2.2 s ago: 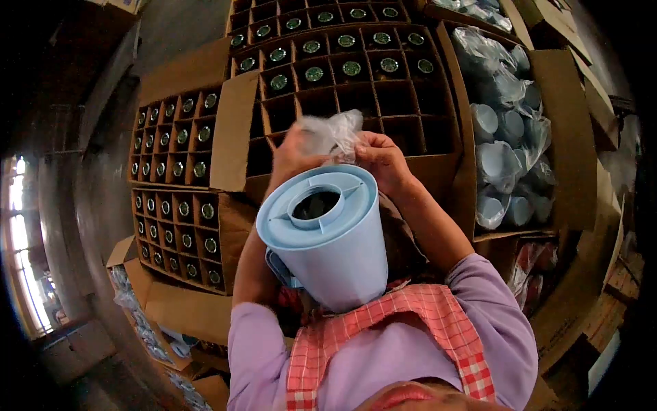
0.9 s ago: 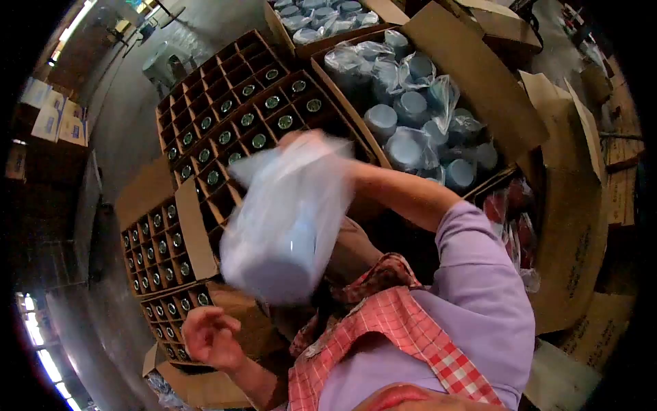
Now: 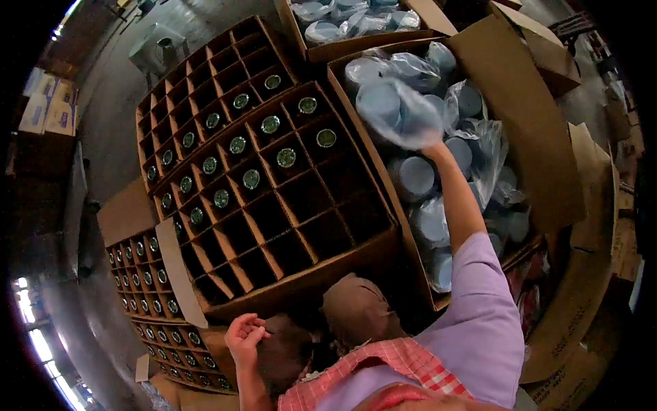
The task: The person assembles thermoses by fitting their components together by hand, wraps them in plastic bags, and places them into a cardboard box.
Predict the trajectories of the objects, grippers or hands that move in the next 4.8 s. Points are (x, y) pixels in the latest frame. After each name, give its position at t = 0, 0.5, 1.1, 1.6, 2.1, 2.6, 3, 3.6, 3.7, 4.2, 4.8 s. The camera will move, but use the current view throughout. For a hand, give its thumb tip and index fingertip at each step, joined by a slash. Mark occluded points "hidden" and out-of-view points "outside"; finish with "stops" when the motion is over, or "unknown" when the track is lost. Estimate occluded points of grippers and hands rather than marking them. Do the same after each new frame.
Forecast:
light blue thermos: (395, 113) (393, 130) stops
clear plastic bag: (402, 115) (401, 131) stops
light blue thermos shell with handle: (364, 75) (368, 83) (260, 313) (293, 409) (273, 397) (258, 398) (302, 398) outside (272, 406) (250, 383) (216, 388)
clear plastic bag: (366, 70) (368, 77) (259, 322) (273, 402) (224, 410) (338, 391) (324, 378) stops
light blue thermos cup lid: hidden hidden (325, 319) (341, 388) (321, 375) (317, 383) (313, 378) stops
light blue ring-shaped base cap: hidden hidden (208, 219) (260, 374) (245, 362) (219, 359) (293, 360) (295, 380) (285, 366) (268, 328) (220, 376)
left hand: (260, 328)/(254, 314) (263, 324)/(259, 313) (248, 295)/(274, 259) (255, 408)/(240, 374) outside/(244, 391) outside/(244, 393) outside/(269, 393) outside outside outside (202, 396)/(199, 363)
right hand: (416, 138)/(411, 131) (360, 85)/(364, 76) outside outside/(255, 407) outside (339, 393)/(326, 380) outside/(313, 410) (312, 384)/(308, 356) (292, 375)/(288, 347) (261, 323)/(265, 314) outside

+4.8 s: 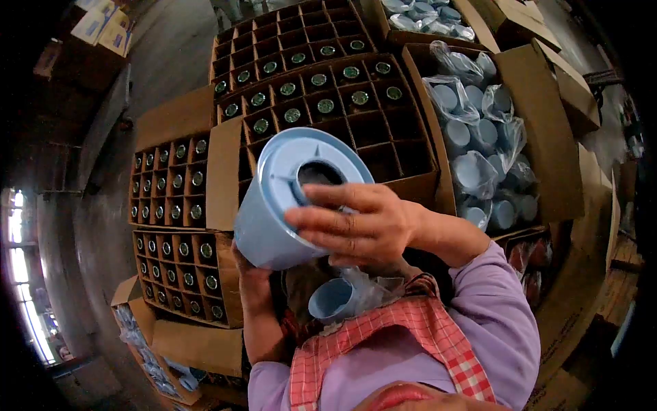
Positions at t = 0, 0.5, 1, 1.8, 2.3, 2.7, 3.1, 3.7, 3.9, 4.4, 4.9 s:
light blue thermos shell with handle: (287, 211) (293, 198) (254, 192) (252, 194) (248, 196) (242, 197) (252, 211) (283, 309) (289, 308) (285, 299) (292, 376)
light blue ring-shaped base cap: (316, 177) (339, 145) (271, 148) (286, 139) (323, 134) stops
silvered glass thermos liner: (359, 99) (359, 99) (359, 99) (359, 99) (357, 97) (357, 86) (390, 222) (362, 313) (352, 303) (327, 271) (275, 364)
left hand: (245, 243)/(251, 214) (279, 271)/(226, 246) (211, 238)/(226, 224) (217, 228)/(225, 218) (209, 231)/(217, 218) (204, 235)/(211, 221) (192, 241)/(203, 225) (216, 310)/(225, 274) (226, 310)/(241, 281) (228, 306)/(235, 282) (320, 376)/(205, 340)
right hand: (332, 248)/(307, 223) (338, 107)/(322, 135) (297, 193)/(272, 162) (306, 153)/(302, 134) (359, 102)/(356, 88) (362, 89)/(364, 67) (408, 174)/(358, 127) (314, 270)/(317, 263) (337, 249)/(338, 245) (338, 321)/(332, 280) unknown

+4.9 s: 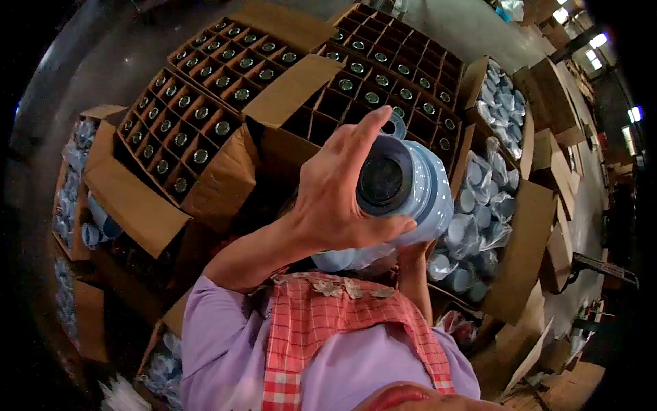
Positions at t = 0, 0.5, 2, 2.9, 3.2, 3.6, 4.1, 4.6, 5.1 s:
light blue thermos shell with handle: (409, 190) (412, 190) (335, 163) (294, 148) (309, 152) (317, 168) (330, 168) (335, 170) (349, 168)
light blue ring-shaped base cap: (392, 125) (392, 125) (392, 125) (391, 125) (418, 103) (404, 138) (416, 137) (425, 134) (421, 142)
silvered glass thermos liner: (383, 181) (398, 189) hidden (329, 127) (346, 136) hidden hidden hidden hidden
left hand: (405, 217)/(383, 107) (415, 214)/(395, 111) (273, 150)/(282, 144) (250, 144)/(264, 140) (260, 150)/(278, 144) (258, 169)/(277, 160) (281, 171)/(287, 158) (278, 171)/(282, 161) (277, 169)/(279, 156)

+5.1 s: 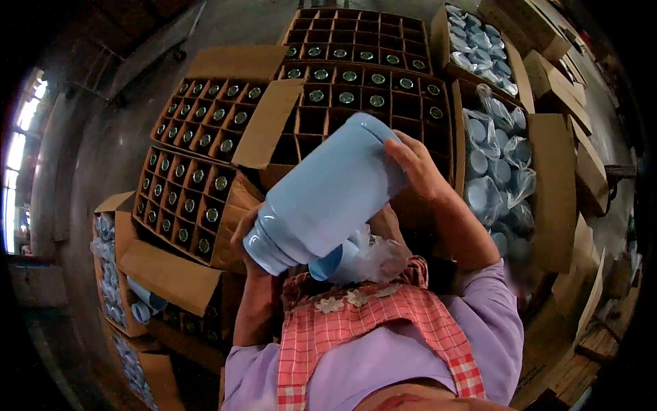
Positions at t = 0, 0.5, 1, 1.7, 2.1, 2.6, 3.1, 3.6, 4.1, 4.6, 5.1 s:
light blue thermos shell with handle: (322, 195) (319, 184) (317, 183) (327, 211) (334, 206) (332, 209) (356, 206) (363, 214) (347, 192) (354, 202) (361, 210)
light blue ring-shaped base cap: (380, 141) (372, 133) (370, 147) (391, 186) (413, 170) (413, 172) (448, 161) (437, 161) (433, 159) (436, 163) (433, 158)
left hand: (262, 218)/(260, 204) (258, 212)/(260, 200) (257, 208)/(263, 193) (275, 223)/(283, 205) (280, 219)/(284, 203) (271, 218)/(278, 209) (275, 223)/(278, 208) (287, 238)/(287, 225) (273, 196)/(280, 184) (284, 211)/(287, 195) (300, 230)/(293, 210)
right hand: (386, 140)/(378, 149) (393, 161)/(381, 146) (388, 166)/(381, 152) (404, 191)/(394, 178) (413, 166)/(403, 157) (413, 165)/(409, 160) (441, 164)/(434, 161) (427, 170)/(421, 164) (426, 166)/(420, 146) (435, 164)/(419, 156) (429, 167)/(422, 153)

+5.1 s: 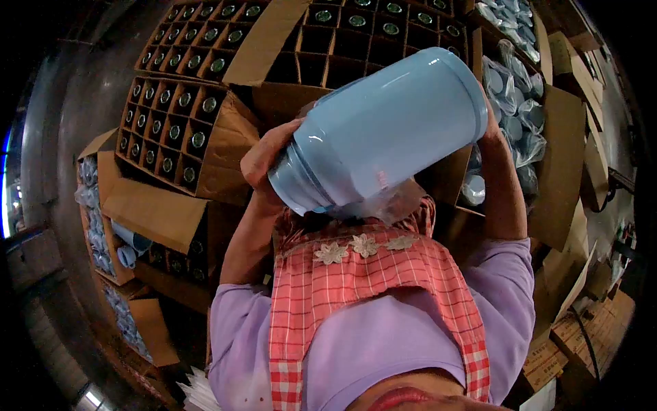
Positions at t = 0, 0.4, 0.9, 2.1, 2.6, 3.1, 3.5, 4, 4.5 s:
light blue thermos shell with handle: (378, 129) (380, 121) (371, 120) (372, 134) (356, 130) (371, 121) (354, 113) (346, 104) (346, 105)
light blue ring-shaped base cap: (462, 89) (443, 63) (420, 58) (396, 87) (370, 68) (405, 63) (413, 73) (406, 66) (409, 67)
left hand: (302, 147)/(295, 122) (303, 150)/(300, 133) (313, 159)/(314, 153) (352, 180)/(324, 146) (340, 168)/(309, 166) (342, 179)/(305, 127) (307, 174)/(267, 135) (258, 140)/(267, 125) (272, 150)/(266, 121)
right hand: (458, 98)/(450, 82) (438, 75)/(429, 52) (404, 51)/(401, 46) (400, 76)/(402, 74) (404, 53)/(393, 54) (420, 90)/(418, 77) (426, 96)/(422, 87) (414, 68)/(407, 68) (419, 60)/(411, 68)

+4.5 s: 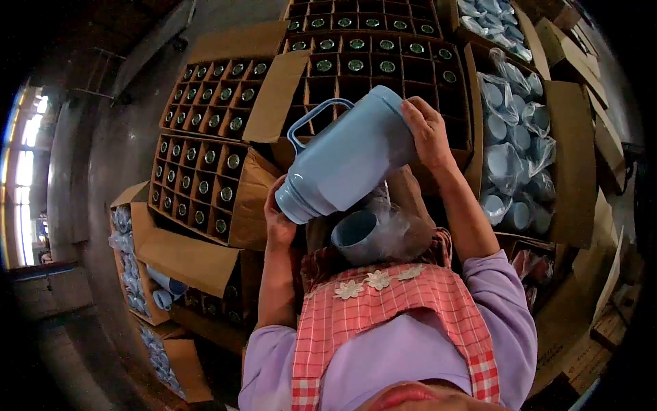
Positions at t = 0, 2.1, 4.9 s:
light blue thermos shell with handle: (349, 156) (349, 157) (347, 183)
light blue ring-shaped base cap: (397, 111) (391, 119) (397, 152)
right hand: (404, 103)/(400, 111) (404, 147)/(402, 131) (401, 158)/(392, 150)

